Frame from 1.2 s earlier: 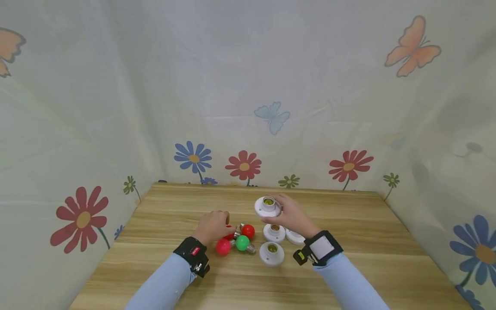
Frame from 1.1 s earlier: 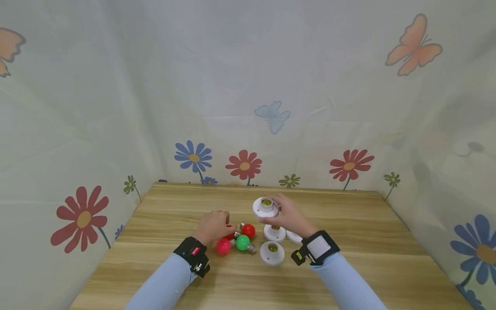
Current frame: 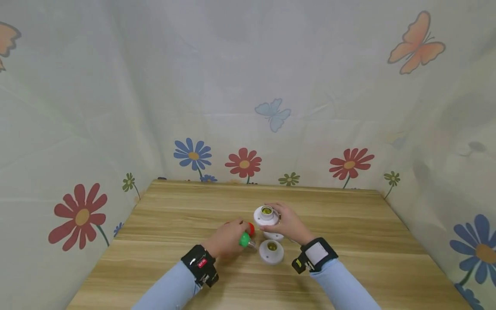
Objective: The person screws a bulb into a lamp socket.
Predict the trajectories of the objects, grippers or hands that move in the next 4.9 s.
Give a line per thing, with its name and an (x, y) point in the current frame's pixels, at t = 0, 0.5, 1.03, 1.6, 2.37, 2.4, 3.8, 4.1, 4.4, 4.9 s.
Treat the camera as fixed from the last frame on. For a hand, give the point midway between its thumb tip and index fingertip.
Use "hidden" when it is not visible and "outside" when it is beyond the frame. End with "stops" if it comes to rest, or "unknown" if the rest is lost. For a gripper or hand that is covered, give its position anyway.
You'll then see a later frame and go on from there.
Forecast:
green light bulb: (246, 240) (245, 197) (263, 205) stops
left hand: (251, 236) (253, 198) (270, 203) stops

